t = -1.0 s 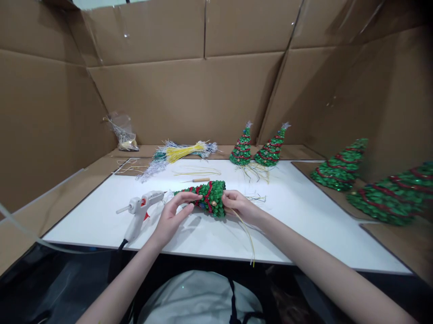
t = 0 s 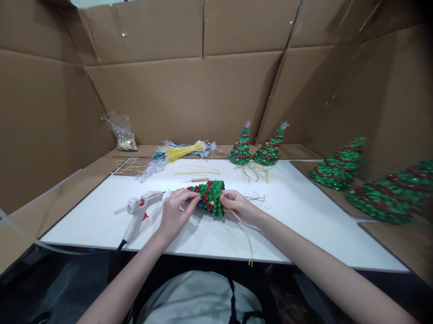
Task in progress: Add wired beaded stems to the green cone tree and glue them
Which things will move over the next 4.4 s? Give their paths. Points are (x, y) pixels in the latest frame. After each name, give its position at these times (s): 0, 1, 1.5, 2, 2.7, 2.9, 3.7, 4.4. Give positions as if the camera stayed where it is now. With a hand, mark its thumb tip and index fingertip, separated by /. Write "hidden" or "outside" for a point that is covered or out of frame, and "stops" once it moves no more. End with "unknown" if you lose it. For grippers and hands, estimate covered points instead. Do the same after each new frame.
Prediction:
left hand: (198, 198)/(201, 198) (198, 196)/(200, 200) (199, 197)/(200, 200) (198, 197)/(200, 200) (192, 211)/(202, 195) stops
right hand: (218, 197)/(212, 205) (219, 196)/(215, 206) (219, 195)/(217, 206) (218, 195)/(218, 206) (218, 196)/(216, 205) (219, 195)/(218, 205) stops

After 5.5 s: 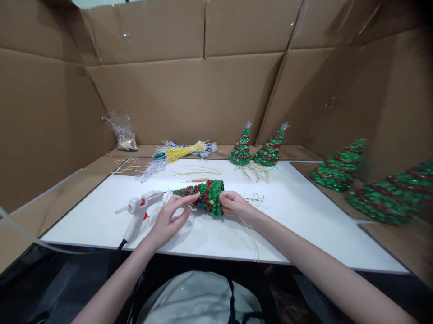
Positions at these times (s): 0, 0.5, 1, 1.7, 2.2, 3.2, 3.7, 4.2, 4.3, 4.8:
wooden-handled awl: (198, 180) (198, 180) (198, 180) (198, 180) (198, 180) (198, 180) (200, 178) (205, 169) (210, 170) (194, 192)
left hand: (190, 210)/(198, 196) (193, 209)/(200, 196) (193, 211)/(199, 197) (195, 217)/(199, 195) (195, 215)/(200, 195) (189, 196)/(196, 194) (208, 177)/(206, 175) (207, 170)/(205, 170) (208, 170)/(208, 171) (205, 198)/(196, 200)

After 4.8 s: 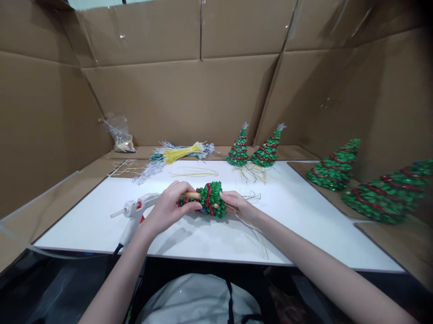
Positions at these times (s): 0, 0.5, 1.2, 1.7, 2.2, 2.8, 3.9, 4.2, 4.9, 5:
wooden-handled awl: (191, 194) (174, 194) (176, 194) (180, 200) (184, 201) (189, 210) hidden hidden (178, 202) (178, 200)
left hand: (202, 201)/(193, 202) (163, 177)/(177, 210) (165, 177)/(177, 210) (175, 186)/(181, 216) (181, 188)/(183, 216) (190, 202)/(189, 223) (205, 208)/(198, 226) (207, 210)/(200, 226) (171, 189)/(181, 215) (170, 188)/(181, 213)
right hand: (218, 194)/(215, 206) (218, 194)/(216, 208) (218, 194)/(217, 208) stops

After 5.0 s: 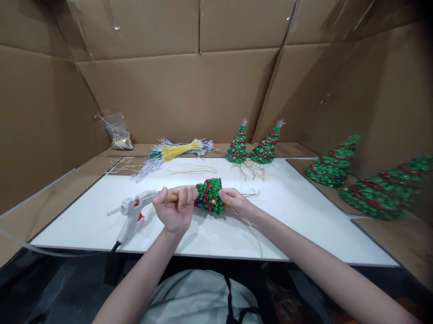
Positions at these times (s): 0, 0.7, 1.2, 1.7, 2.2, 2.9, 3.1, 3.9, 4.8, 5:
wooden-handled awl: (175, 197) (173, 200) (168, 203) (175, 211) (177, 213) (174, 212) (174, 213) (181, 216) (172, 202) (172, 200)
left hand: (168, 185)/(178, 211) (165, 188)/(177, 213) (157, 187)/(172, 214) (173, 189)/(179, 218) (175, 191)/(181, 219) (173, 190)/(179, 218) (175, 192)/(179, 218) (179, 194)/(184, 222) (169, 181)/(175, 210) (168, 179)/(174, 208)

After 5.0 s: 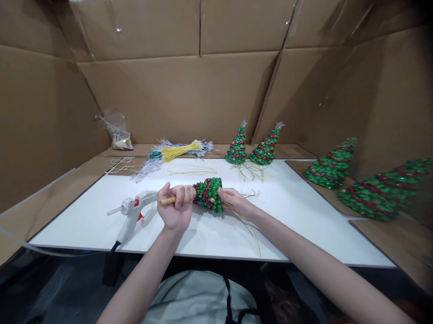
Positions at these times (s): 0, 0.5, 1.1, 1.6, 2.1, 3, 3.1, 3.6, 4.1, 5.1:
wooden-handled awl: (172, 200) (172, 200) (171, 201) (176, 188) (186, 173) (197, 167) (196, 167) (203, 173) (209, 169) (202, 166)
left hand: (168, 179)/(175, 208) (173, 179)/(174, 209) (173, 181)/(172, 211) (178, 169)/(177, 199) (177, 156)/(187, 187) (195, 149)/(192, 179) (194, 148)/(192, 179) (205, 154)/(197, 186) (212, 150)/(202, 182) (200, 146)/(197, 178)
right hand: (217, 189)/(212, 203) (219, 191)/(217, 205) (219, 192)/(215, 205) (219, 192)/(216, 206) (219, 192)/(216, 205) (219, 192)/(216, 205) (219, 192)/(216, 205) (219, 192)/(221, 206) stops

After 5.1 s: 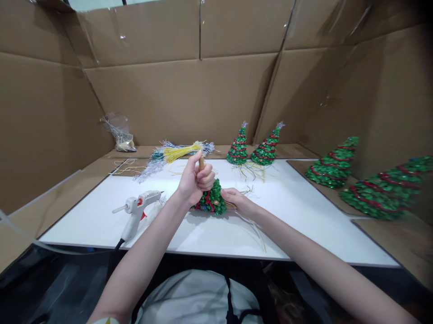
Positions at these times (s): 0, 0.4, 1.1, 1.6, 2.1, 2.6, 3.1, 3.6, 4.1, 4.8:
left hand: (200, 147)/(197, 177) (195, 148)/(192, 175) (196, 150)/(192, 176) (198, 150)/(192, 176) (198, 149)/(192, 176) (201, 148)/(196, 176) (206, 147)/(199, 176) (212, 148)/(202, 177) (213, 148)/(203, 177) (197, 142)/(193, 174)
right hand: (220, 190)/(224, 204) (219, 191)/(217, 204) (219, 191)/(214, 204) (218, 191)/(214, 204) (219, 191)/(216, 204) (218, 191)/(217, 204) (218, 191)/(219, 205) (218, 190)/(219, 204) (218, 190)/(223, 204) (219, 191)/(217, 204)

